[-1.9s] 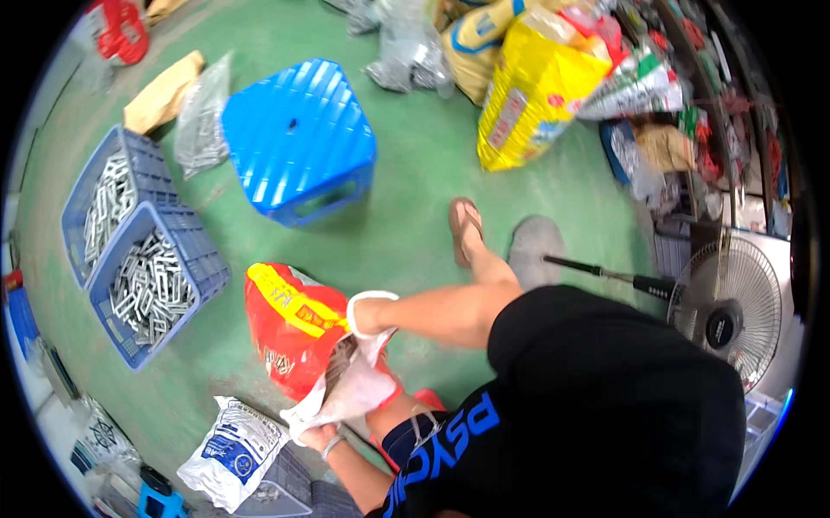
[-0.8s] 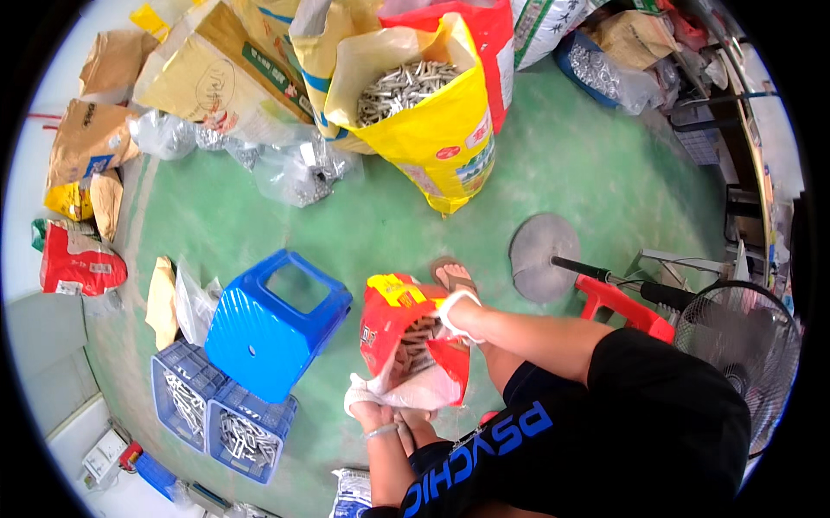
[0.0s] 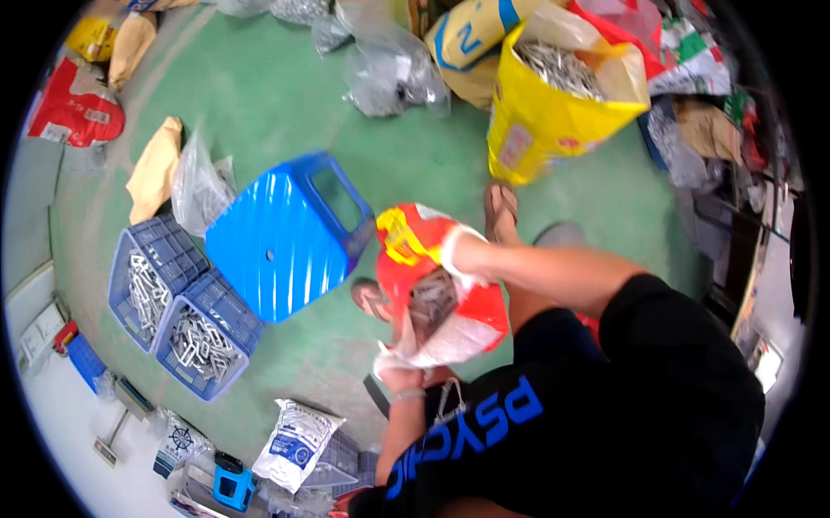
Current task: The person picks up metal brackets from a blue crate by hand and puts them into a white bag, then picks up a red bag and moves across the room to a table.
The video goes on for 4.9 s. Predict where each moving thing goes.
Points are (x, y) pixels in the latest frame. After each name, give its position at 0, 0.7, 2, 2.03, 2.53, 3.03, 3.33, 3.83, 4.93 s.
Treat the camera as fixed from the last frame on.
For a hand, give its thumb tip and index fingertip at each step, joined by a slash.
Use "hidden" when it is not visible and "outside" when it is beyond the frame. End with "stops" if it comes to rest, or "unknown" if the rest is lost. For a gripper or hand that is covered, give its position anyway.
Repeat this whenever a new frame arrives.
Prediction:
red and yellow woven sack: (437, 285) (445, 257) (422, 255) (423, 256) (425, 257) (427, 252) (445, 236) (485, 202) (472, 214)
left hand: (384, 341)/(399, 323) (439, 193)/(443, 202) (452, 291)/(420, 302) (447, 294)/(428, 299) (435, 288)/(438, 288) (439, 278)/(439, 279) (452, 271)/(443, 275) (482, 208)/(474, 213) (423, 254)/(430, 275)
right hand: (436, 263)/(439, 267) (517, 264)/(508, 267) (504, 279)/(505, 284) (503, 277)/(505, 283) (461, 217)/(429, 164) (474, 197)/(472, 198) (530, 220)/(526, 220) (584, 167)/(577, 167) (560, 206)/(576, 179)

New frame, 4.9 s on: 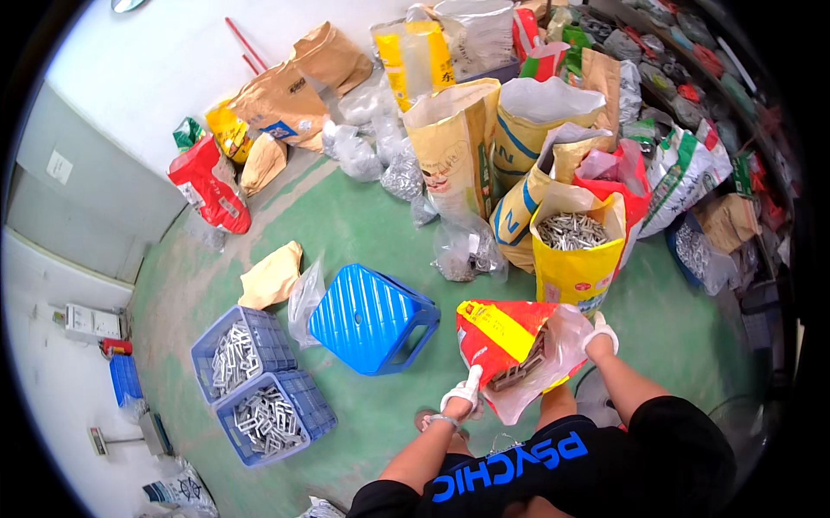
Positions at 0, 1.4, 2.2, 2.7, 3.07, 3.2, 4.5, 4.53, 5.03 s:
red and yellow woven sack: (521, 352) (518, 345) hidden hidden hidden (499, 392) hidden hidden hidden
left hand: (477, 367)/(482, 390) (524, 342)/(508, 354) (672, 296)/(657, 293) (720, 327)/(720, 315) (740, 402)/(742, 384) (739, 408)/(739, 394) (748, 280)/(743, 275) (748, 283)/(743, 278) unknown
right hand: (585, 337)/(599, 314) outside outside outside outside outside (724, 385)/(721, 385) (730, 381)/(728, 382) unknown

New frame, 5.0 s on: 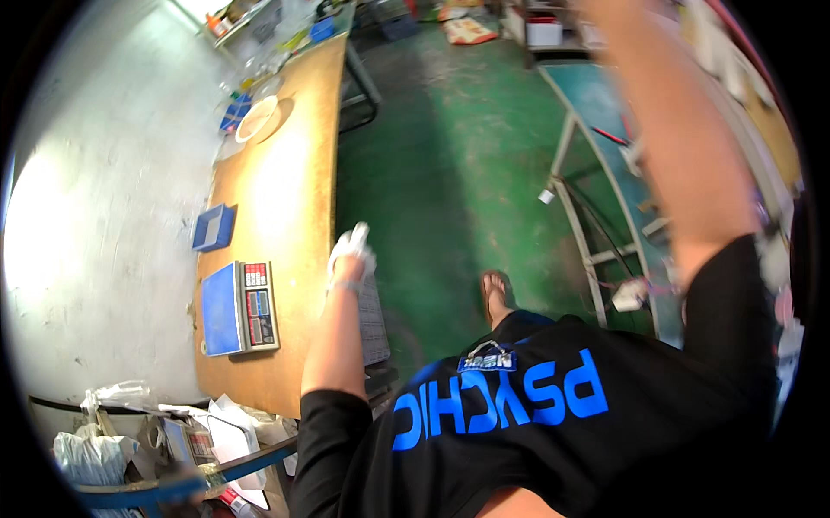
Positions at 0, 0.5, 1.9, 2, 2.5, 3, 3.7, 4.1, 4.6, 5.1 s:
white woven bag with black lettering: hidden hidden (594, 46) (594, 46) (594, 46) (594, 46) (594, 46) (594, 46) (600, 52) (616, 45)
left hand: (374, 241)/(371, 237) (349, 233)/(355, 220) (446, 52)/(441, 57) (460, 39)/(456, 44) (533, 30)/(523, 34) (568, 40)/(559, 42) (581, 48)/(565, 51) (582, 52)/(575, 60) (588, 57)/(590, 65) (606, 50)/(608, 56)
right hand: (452, 53)/(450, 49) (467, 133)/(467, 132) outside (561, 13)/(568, 14) (538, 136)/(542, 144) (638, 76)/(640, 84) (602, 115)/(602, 116) (595, 117)/(594, 120) (604, 109)/(604, 110) (590, 108)/(593, 110)

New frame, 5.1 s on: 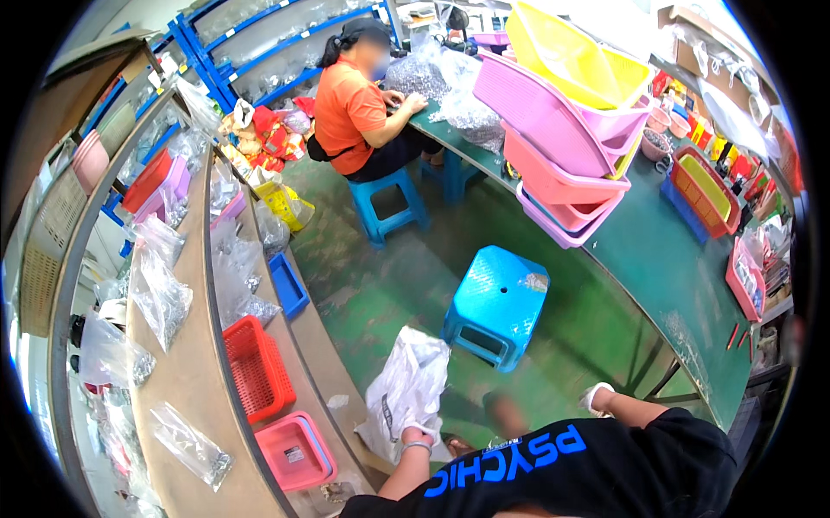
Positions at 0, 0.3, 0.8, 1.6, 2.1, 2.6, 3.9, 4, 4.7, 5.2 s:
white woven bag with black lettering: (407, 391) (432, 384) (454, 377) (559, 449) (661, 480) outside hidden hidden (779, 321) (775, 259)
left hand: (410, 408)/(419, 402) (421, 401)/(434, 398) (430, 409)/(441, 407) (529, 447)/(539, 452) (622, 453)/(588, 447) (660, 492)/(653, 494) (766, 382)/(767, 383) (770, 361)/(771, 362) (769, 297)/(769, 300) (765, 239)/(765, 245)
right hand: (586, 410)/(580, 406) (584, 409)/(581, 407) (569, 393)/(563, 387) (585, 433)/(577, 434) (655, 480)/(654, 472) outside unknown

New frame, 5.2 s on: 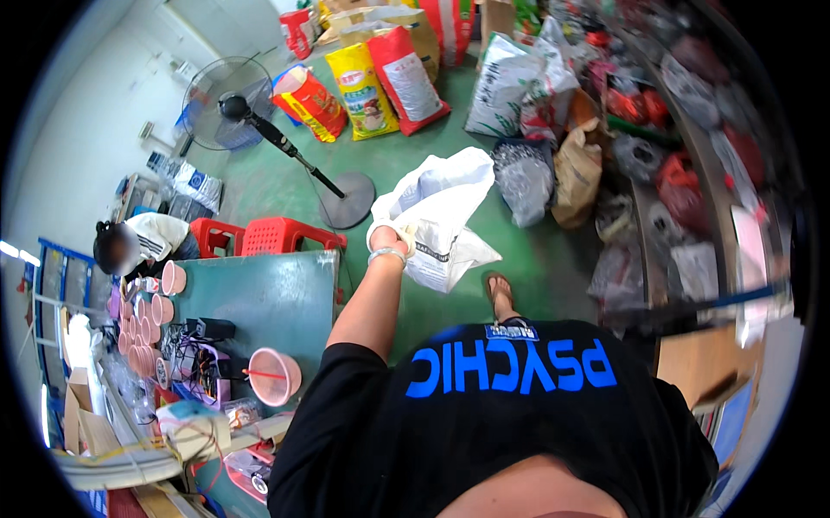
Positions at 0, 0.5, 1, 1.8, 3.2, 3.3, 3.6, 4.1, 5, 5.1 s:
white woven bag with black lettering: (438, 218) (371, 114) (326, 104) (275, 115) (223, 170) (224, 168) (217, 152) (208, 125) stops
left hand: (384, 209)/(401, 208) (347, 143)/(349, 139) (311, 120)/(318, 118) (265, 114)/(267, 115) (210, 177)/(214, 178) (211, 177)/(215, 178) (207, 166)/(211, 166) (196, 139)/(199, 141) (218, 147)/(222, 149) (226, 147)/(229, 148)
right hand: (591, 355)/(592, 357) (497, 99)/(500, 102) (456, 120)/(459, 124) (395, 67)/(397, 68) (292, 71)/(296, 72) (284, 74)/(288, 74) (264, 67)/(267, 67) (223, 102)/(218, 105) (230, 114)/(233, 118) (233, 114)/(236, 117)

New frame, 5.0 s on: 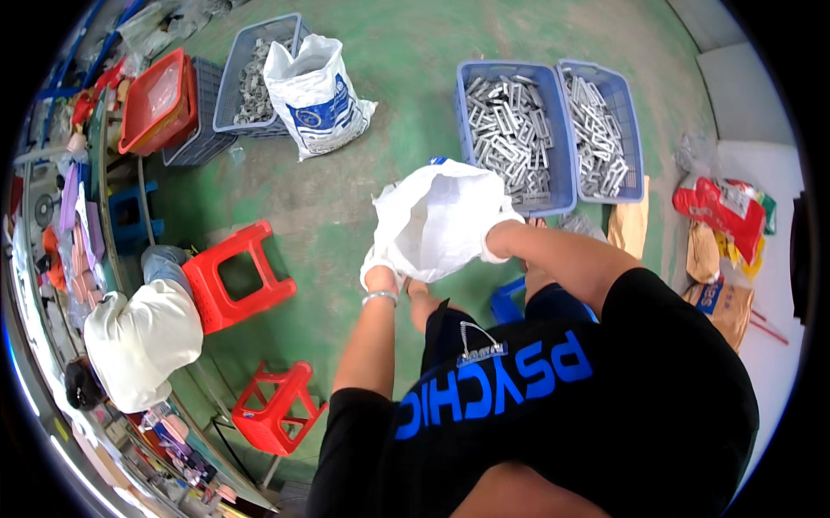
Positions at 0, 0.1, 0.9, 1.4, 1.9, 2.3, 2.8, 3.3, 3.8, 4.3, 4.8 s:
white woven bag with black lettering: (441, 220) (445, 216) (462, 152) (462, 152) (462, 152) (476, 204) (472, 234) (506, 243) stops
handful of metal brackets: hidden hidden (510, 142) (510, 142) (510, 142) (510, 142) (513, 151) (578, 186) (599, 305) (587, 294) (598, 265)
single metal bracket: hidden hidden hidden hidden hidden hidden hidden (580, 173) (596, 298) (558, 278) (518, 241)
left hand: (382, 243)/(388, 238) (395, 250)/(401, 246) (431, 257)/(392, 259) (471, 201)/(431, 175) (423, 178)/(417, 170) (471, 269)/(468, 260) (469, 297)/(461, 280) (499, 281)/(464, 257) (584, 309)/(586, 287) (552, 290)/(548, 280) (508, 243)/(515, 235)
right hand: (494, 257)/(490, 248) (499, 252)/(501, 242) (534, 187)/(533, 161) (511, 167)/(507, 137) (520, 152)/(505, 139) (516, 152)/(504, 141) (525, 153)/(521, 151) (588, 189)/(581, 179) (615, 303)/(607, 289) (604, 289)/(592, 265) (617, 258)/(600, 233)

